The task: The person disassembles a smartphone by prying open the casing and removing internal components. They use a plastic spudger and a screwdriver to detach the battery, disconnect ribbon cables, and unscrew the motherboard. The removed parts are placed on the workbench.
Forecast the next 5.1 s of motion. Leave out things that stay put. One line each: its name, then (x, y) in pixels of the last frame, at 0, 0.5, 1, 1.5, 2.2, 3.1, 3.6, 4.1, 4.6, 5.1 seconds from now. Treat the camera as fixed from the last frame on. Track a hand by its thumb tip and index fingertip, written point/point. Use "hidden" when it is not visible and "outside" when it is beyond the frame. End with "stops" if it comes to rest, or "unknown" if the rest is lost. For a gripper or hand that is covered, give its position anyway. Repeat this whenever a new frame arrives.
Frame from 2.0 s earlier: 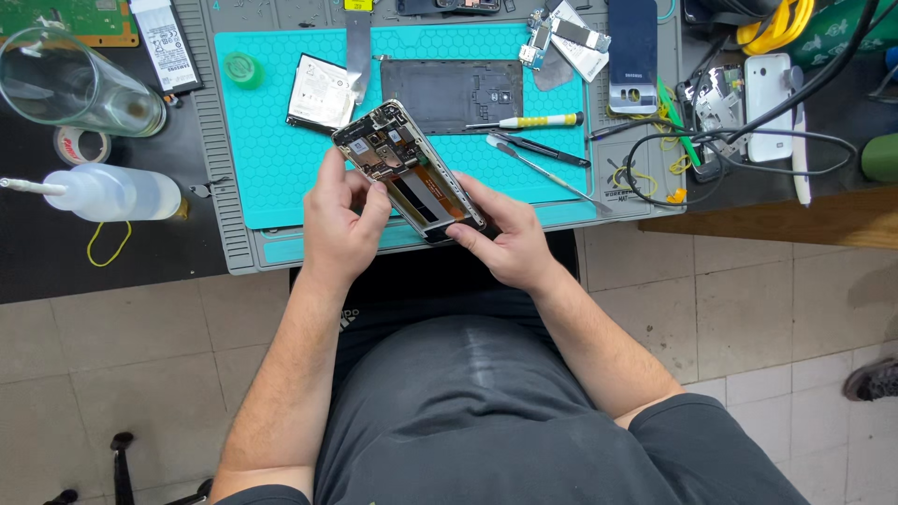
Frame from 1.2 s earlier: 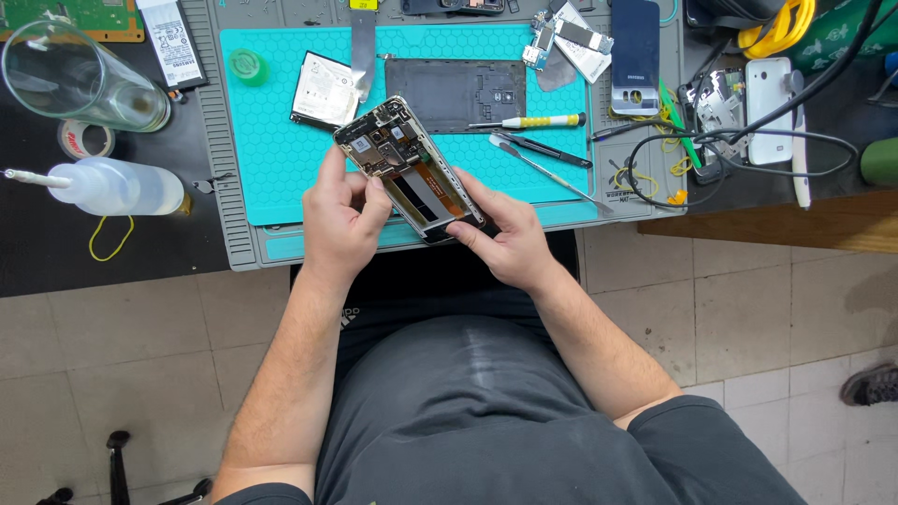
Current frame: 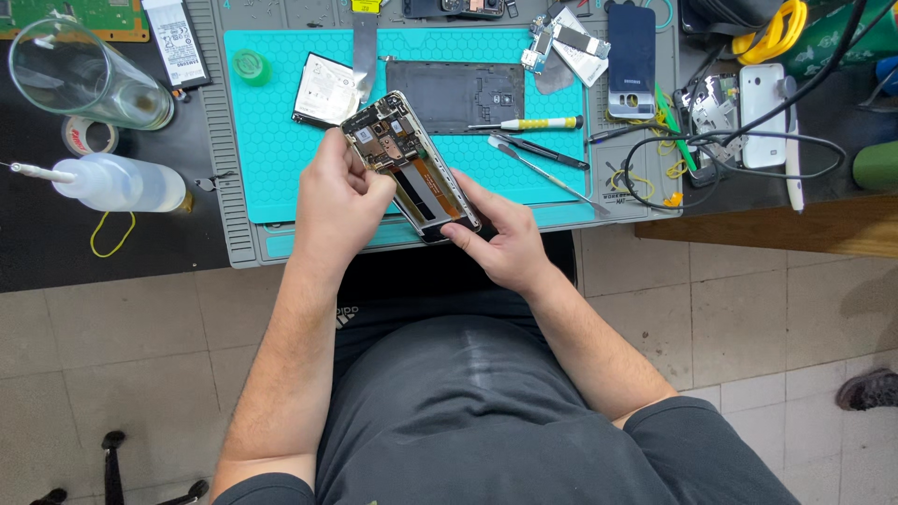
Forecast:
opened smartphone body: (410, 166) (410, 165) (411, 165) (409, 170) (395, 183) (392, 201) (411, 173) (427, 186) (441, 185) (449, 183)
silver phone frame: (428, 153) (430, 154) (431, 154) (434, 162) (421, 172) (409, 185) (408, 152) (441, 157) (459, 188) (463, 182)
light blue opening pick: (494, 142) (494, 142) (494, 142) (494, 142) (490, 132) (489, 187) (488, 222) (489, 211) (525, 198) (486, 154)
black speaker module: (450, 227) (446, 229) (444, 229) (434, 235) (423, 243) (437, 245) (458, 168) (463, 178) (450, 121) (448, 117)
left hand: (368, 178)/(361, 169) (375, 175)/(364, 159) (370, 176)/(360, 159) (371, 182)/(338, 101) (358, 177)/(337, 115) (405, 256)/(400, 250) (451, 215)/(439, 209) (449, 211)/(435, 166) (467, 187)/(439, 84) (473, 177)/(438, 91)
right hand: (440, 229)/(451, 175) (441, 229)/(454, 175) (439, 229)/(451, 173) (437, 249)/(450, 173) (508, 145)/(495, 124) (497, 150)/(504, 148) (488, 228)/(486, 221) (488, 214)/(487, 202) (526, 191)/(527, 196) (488, 145)/(497, 181)

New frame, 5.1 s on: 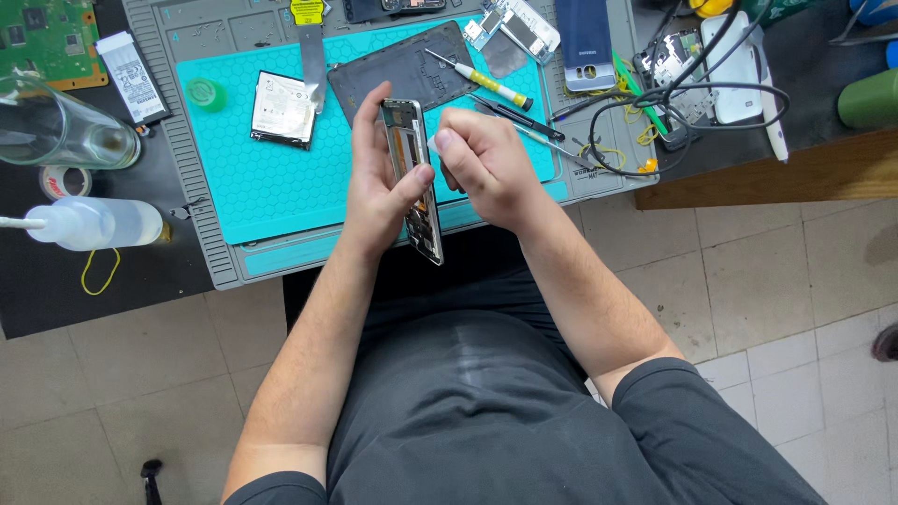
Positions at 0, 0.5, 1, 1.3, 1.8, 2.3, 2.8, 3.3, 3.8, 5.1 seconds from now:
silver phone frame: (425, 175) (429, 174) (436, 171) (439, 171) (430, 168) (438, 161) (439, 162) (440, 164) (440, 168) (418, 164)
light blue opening pick: (434, 143) (432, 142) (435, 131) (435, 129) (446, 178) (455, 220) (457, 225) (459, 229) (459, 233) (443, 245)
black speaker module: (400, 112) (402, 113) (405, 108) (408, 107) (395, 106) (396, 101) (397, 103) (400, 105) (405, 107) (383, 103)
left hand: (431, 169)/(389, 87) (431, 165)/(391, 86) (436, 157)/(392, 84) (437, 159)/(391, 84) (413, 138)/(380, 85) (416, 133)/(371, 88) (416, 134)/(371, 90) (417, 135)/(372, 90) (416, 136)/(385, 89) (427, 142)/(374, 90)
right hand: (439, 134)/(456, 169) (440, 128)/(455, 166) (440, 121)/(456, 161) (438, 122)/(456, 156) (434, 153)/(451, 181) (459, 219)/(470, 243) (460, 226)/(457, 248) (461, 230)/(456, 253) (461, 235)/(457, 256) (448, 250)/(445, 263)

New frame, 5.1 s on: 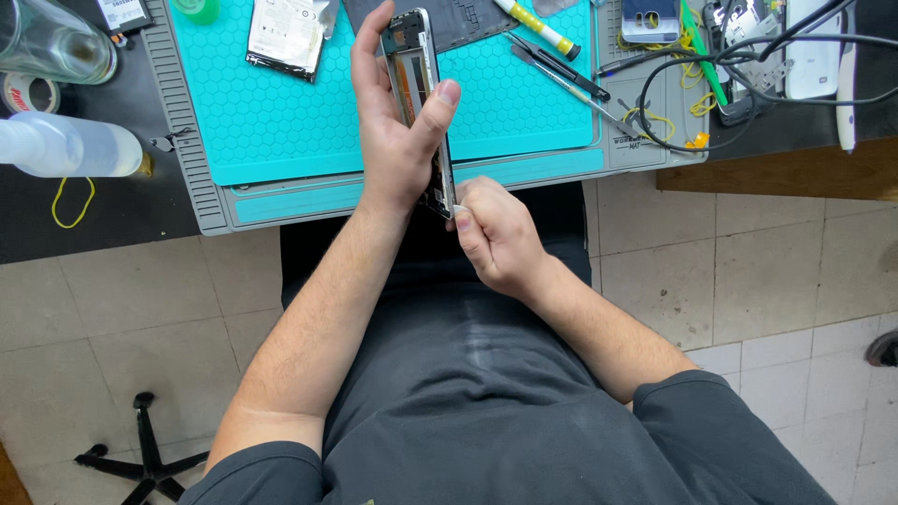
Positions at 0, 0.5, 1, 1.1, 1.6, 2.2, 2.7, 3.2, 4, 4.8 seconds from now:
opened smartphone body: (422, 112) (418, 109) (415, 102) (414, 103) (406, 99) (403, 95) (402, 87) (379, 38) (390, 50) (401, 83)
silver phone frame: (436, 112) (432, 110) (427, 102) (426, 103) (416, 99) (410, 95) (405, 84) (379, 35) (386, 49) (390, 86)
light blue opening pick: (457, 209) (455, 209) (459, 206) (460, 207) (455, 202) (457, 192) (443, 186) (436, 123) (437, 132) (448, 163)
small black plastic strip: hidden hidden hidden hidden hidden hidden (414, 204) (441, 174) stops
left hand: (451, 86)/(392, 15) (443, 80)/(387, 13) (436, 71)/(377, 12) (433, 70)/(374, 13) (418, 60)/(362, 13) (404, 51)/(352, 15) (386, 30)/(351, 12) outside outside/(363, 12) outside/(399, 54)
right hand: (462, 215)/(455, 230) (457, 217)/(453, 226) (460, 214)/(459, 219) (461, 214)/(459, 219) (454, 208)/(455, 211) (458, 200)/(460, 203) (443, 193)/(445, 196) (437, 129)/(436, 139) (441, 136)/(445, 141) (442, 161)/(455, 158)

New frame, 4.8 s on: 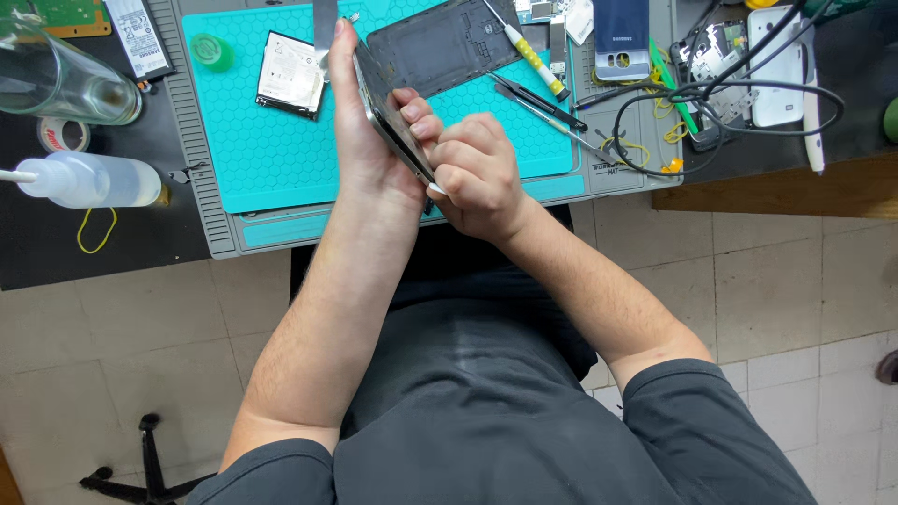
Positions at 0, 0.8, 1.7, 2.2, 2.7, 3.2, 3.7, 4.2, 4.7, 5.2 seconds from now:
opened smartphone body: (393, 118) (420, 62) (451, 135) (423, 117) (403, 104) (405, 105) (397, 71) (396, 77) (400, 83) (402, 87)
silver phone frame: (383, 121) (420, 62) (483, 140) (460, 117) (439, 100) (438, 100) (432, 58) (434, 58) (436, 66) (433, 68)
light blue opening pick: (436, 188) hidden hidden hidden hidden (459, 181) (473, 182) (494, 147) (497, 150) (491, 146)
black speaker module: hidden (331, 60) (444, 219) (431, 205) (423, 193) (426, 193) (435, 143) (446, 158) stops
left hand: (336, 26)/(392, 92) (358, 55)/(368, 51) (457, 143)/(439, 103) (429, 120)/(414, 92) (408, 104)/(395, 86) (406, 106)/(399, 90) (386, 50)/(374, 28) (402, 72)/(375, 48) (436, 89)/(388, 61) (424, 91)/(395, 78)
right hand: (430, 187)/(444, 183) (511, 122)/(482, 121) (511, 102)/(487, 128) (469, 151)/(440, 163) (457, 172)/(449, 201) (458, 183)/(450, 215) (474, 186)/(468, 223) (496, 151)/(489, 181) (498, 160)/(496, 184) (488, 154)/(491, 185)

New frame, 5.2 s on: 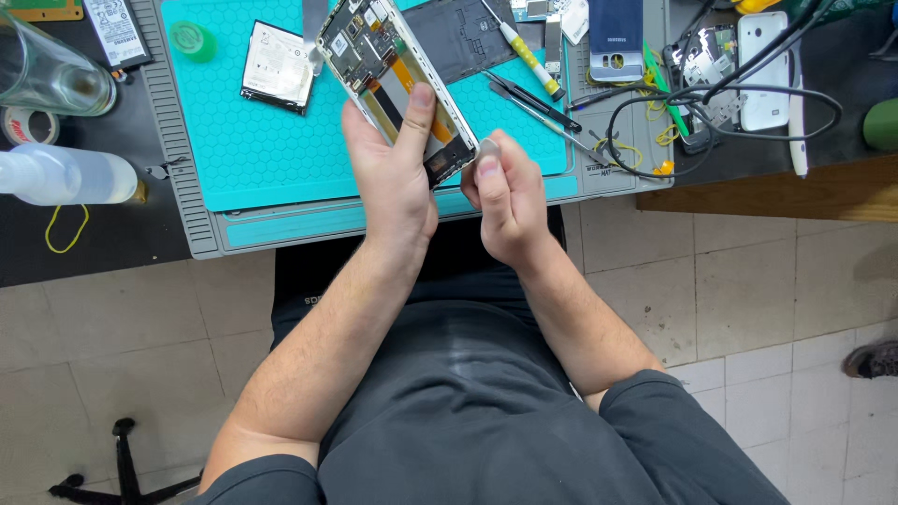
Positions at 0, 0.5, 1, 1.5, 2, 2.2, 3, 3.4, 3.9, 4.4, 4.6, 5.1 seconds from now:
opened smartphone body: (396, 86) (380, 88) (374, 89) (363, 77) (360, 82) (366, 90) (338, 79) (360, 88) (405, 110) (399, 110) (396, 108) (386, 89)
silver phone frame: (428, 67) (401, 66) (391, 65) (388, 56) (389, 56) (395, 64) (366, 51) (391, 64) (412, 105) (403, 107) (399, 112) (385, 118)
light blue opening pick: (487, 149) (470, 139) (452, 144) (458, 143) (445, 162) (440, 170) (440, 170) (440, 170) hidden hidden hidden hidden
black speaker module: (448, 160) (437, 152) (427, 144) (424, 141) (428, 147) (429, 145) (406, 123) (424, 156) (445, 176) (439, 170) (434, 170) (432, 160)
left hand: (419, 91)/(388, 76) (398, 95)/(366, 84) (387, 89)/(367, 84) (383, 80)/(347, 65) (417, 116)/(351, 69) (419, 118)/(373, 83) (386, 97)/(346, 77) (406, 116)/(355, 77) (438, 141)/(427, 114) (423, 111)/(414, 88) (418, 98)/(406, 88) (430, 113)/(415, 77)
right hand: (485, 157)/(486, 188) (467, 146)/(462, 173) (448, 150)/(448, 173) (456, 150)/(459, 182) (467, 133)/(456, 74) (445, 121)/(452, 99) (411, 128)/(423, 108) (445, 104)/(433, 78) (428, 50)/(445, 69) (419, 59)/(439, 73) (416, 44)/(455, 84) (398, 62)/(407, 77)

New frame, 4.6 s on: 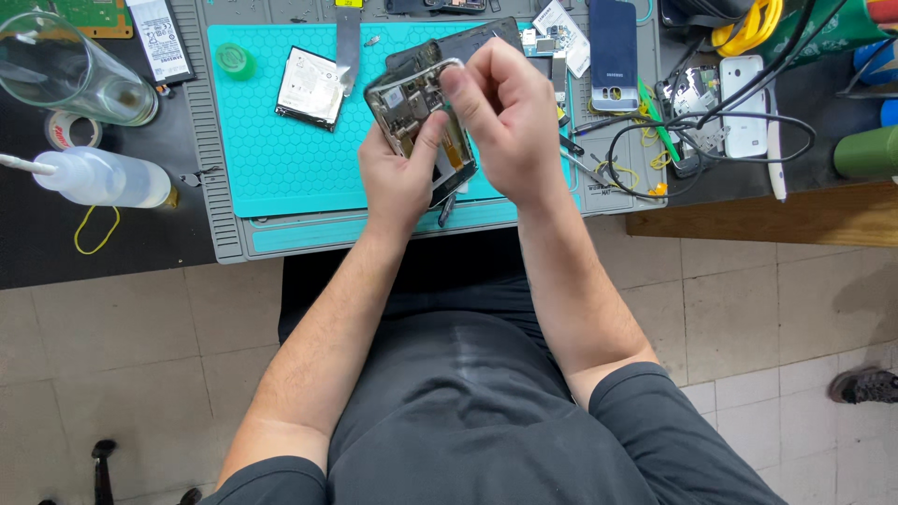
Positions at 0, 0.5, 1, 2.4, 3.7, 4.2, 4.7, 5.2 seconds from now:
opened smartphone body: (421, 126) (411, 110) (404, 142) (412, 141) (408, 149) (392, 153) stops
silver phone frame: (424, 129) (417, 132) (418, 143) (429, 139) (545, 106) (603, 98) (484, 128) (480, 144)
black speaker module: (453, 182) (453, 173) (459, 186) (469, 160) (502, 170) (529, 162) (502, 132) (502, 134)
left hand: (438, 119)/(426, 110) (450, 132)/(437, 100) (328, 146)/(406, 90) (403, 121)/(398, 82) (404, 128)/(404, 82) (325, 104)/(400, 77) (311, 100)/(405, 79) (309, 104)/(401, 81)
right hand: (450, 69)/(479, 105) (433, 84)/(439, 97) (441, 92)/(440, 106) (462, 197)/(462, 190) (538, 174)/(537, 163) (565, 164)/(574, 148) (521, 161)/(501, 135) (535, 172)/(532, 137)

